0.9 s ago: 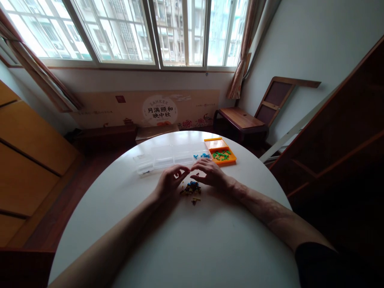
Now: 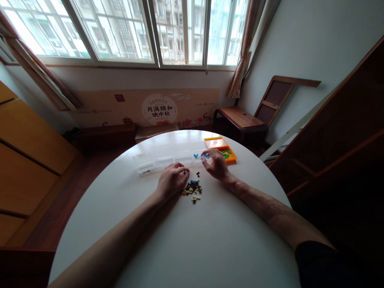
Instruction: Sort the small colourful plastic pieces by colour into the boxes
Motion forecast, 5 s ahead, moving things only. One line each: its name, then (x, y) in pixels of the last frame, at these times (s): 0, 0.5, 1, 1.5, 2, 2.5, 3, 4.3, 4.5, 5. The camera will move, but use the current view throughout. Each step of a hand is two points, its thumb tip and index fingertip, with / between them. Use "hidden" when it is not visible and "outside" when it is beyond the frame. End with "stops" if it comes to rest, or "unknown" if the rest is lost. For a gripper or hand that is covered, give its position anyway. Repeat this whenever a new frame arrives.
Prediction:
small blue plastic piece: hidden (192, 172) (193, 171) (203, 155) hidden hidden hidden hidden hidden hidden
small blue plastic piece: hidden hidden hidden hidden hidden hidden (187, 183) (192, 171) (202, 157) hidden
left hand: (188, 173)/(190, 173) (191, 172)/(190, 174) (190, 171)/(191, 173) (190, 179)/(192, 179) (188, 183)/(186, 181) (189, 179)/(187, 182) (186, 185)/(185, 184) (190, 173)/(190, 173) (191, 180)/(191, 178) (192, 181)/(191, 182)
right hand: (204, 157)/(203, 155) (192, 176)/(192, 173) (194, 170)/(194, 172) (205, 157)/(202, 153) (201, 163)/(197, 160) (201, 164)/(197, 162) (200, 165)/(196, 163) (193, 172)/(193, 171) (202, 158)/(201, 158) (201, 162)/(198, 161)

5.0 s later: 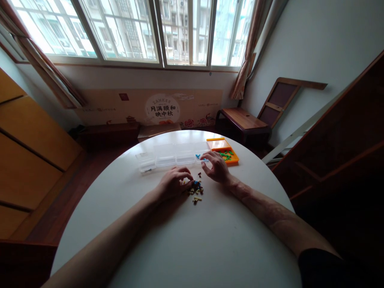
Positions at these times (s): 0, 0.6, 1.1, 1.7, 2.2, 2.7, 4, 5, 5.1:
small blue plastic piece: (195, 182) (194, 182) (191, 174) (204, 157) hidden hidden hidden hidden hidden
small blue plastic piece: hidden hidden hidden (198, 184) (196, 182) (194, 183) (198, 161) hidden hidden
left hand: (193, 182)/(192, 183) (193, 183)/(192, 183) (191, 176)/(191, 176) (190, 172)/(189, 173) (189, 172)/(189, 174) (189, 173)/(188, 174) (188, 173)/(187, 174) (190, 186)/(193, 185) (189, 187)/(193, 186)
right hand: (203, 162)/(200, 161) (198, 169)/(196, 171) (193, 181)/(191, 175) (204, 158)/(203, 157) (198, 181)/(196, 183) (198, 182)/(194, 184) (199, 162)/(199, 164) (197, 184)/(196, 184) (196, 184)/(196, 184)

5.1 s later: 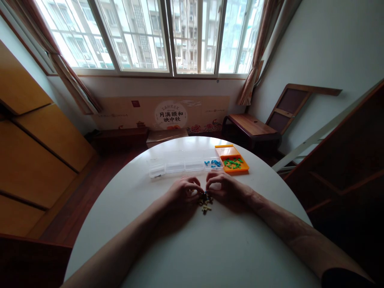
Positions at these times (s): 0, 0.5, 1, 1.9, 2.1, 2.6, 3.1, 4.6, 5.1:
small blue plastic piece: (207, 190) (206, 186) (208, 170) hidden hidden hidden hidden hidden hidden
left hand: (201, 195)/(204, 194) (199, 196)/(204, 198) (199, 200)/(202, 198) (202, 188)/(198, 187) (201, 188)/(197, 188) (199, 185)/(198, 186) (199, 191)/(199, 192) (197, 186)/(197, 188) (194, 180)/(194, 183)
right hand: (208, 193)/(208, 193) (208, 187)/(209, 187) (211, 172)/(209, 173) (209, 180)/(205, 180) (204, 189)/(202, 187) (212, 168)/(210, 169) (211, 186)/(209, 187) (211, 178)/(210, 179) (219, 163)/(218, 163)

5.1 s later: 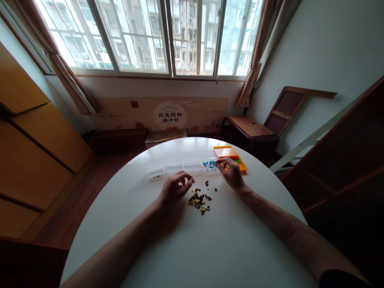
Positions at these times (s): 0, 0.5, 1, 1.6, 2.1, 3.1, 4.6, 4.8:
small dark brown plastic piece: hidden (193, 182) (194, 182) (192, 167) (193, 166) (193, 166) hidden hidden
small dark brown plastic piece: (206, 185) (206, 185) (206, 185) (207, 183) (205, 165) (198, 166) hidden hidden
small dark brown plastic piece: hidden hidden hidden hidden (207, 183) (206, 183) (198, 165) hidden
left hand: (193, 180)/(193, 183) (191, 178)/(191, 179) (194, 182)/(195, 183) (190, 166)/(193, 165) (183, 184)/(187, 183) (180, 182)/(182, 181) (185, 188)/(182, 187) (186, 190)/(183, 190)
right hand: (217, 163)/(216, 164) (217, 166)/(214, 166) (211, 178)/(208, 180) (208, 182)/(208, 185) (206, 165)/(205, 167) (208, 181)/(208, 183) (201, 166)/(197, 160) (201, 166)/(197, 164)

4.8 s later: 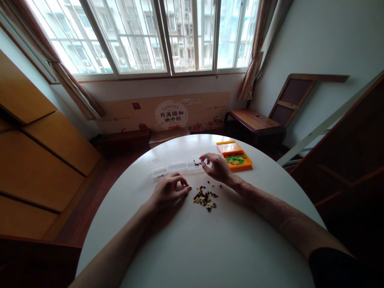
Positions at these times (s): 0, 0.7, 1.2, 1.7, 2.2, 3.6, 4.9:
left hand: (189, 187)/(187, 188) (189, 181)/(188, 181) (187, 178)/(186, 179) (191, 182)/(189, 181) (190, 185)/(189, 186) (189, 186)/(188, 185) (188, 192)/(190, 194)
right hand: (204, 163)/(200, 161) (192, 181)/(193, 179) (201, 162)/(202, 161) (192, 184)/(191, 180) (192, 186)/(190, 185) (221, 190)/(219, 190) (203, 191)/(201, 193)

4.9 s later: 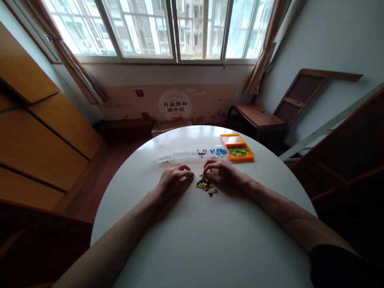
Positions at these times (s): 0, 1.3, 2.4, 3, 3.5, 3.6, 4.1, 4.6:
small dark brown plastic piece: hidden hidden hidden (190, 175) (188, 170) (189, 170) (193, 171) (203, 152)
left hand: (192, 176)/(193, 178) (190, 172)/(192, 172) (188, 176)/(188, 175) (190, 179)/(187, 178) (188, 171)/(187, 172) (188, 170)/(187, 171) (195, 172)/(190, 170) (190, 171)/(190, 169)
right hand: (206, 176)/(204, 177) (204, 160)/(201, 160) (209, 154)/(206, 153) (206, 160)/(202, 160) (203, 163)/(200, 164) (202, 165)/(199, 165) (195, 175)/(193, 174) (205, 154)/(202, 152)

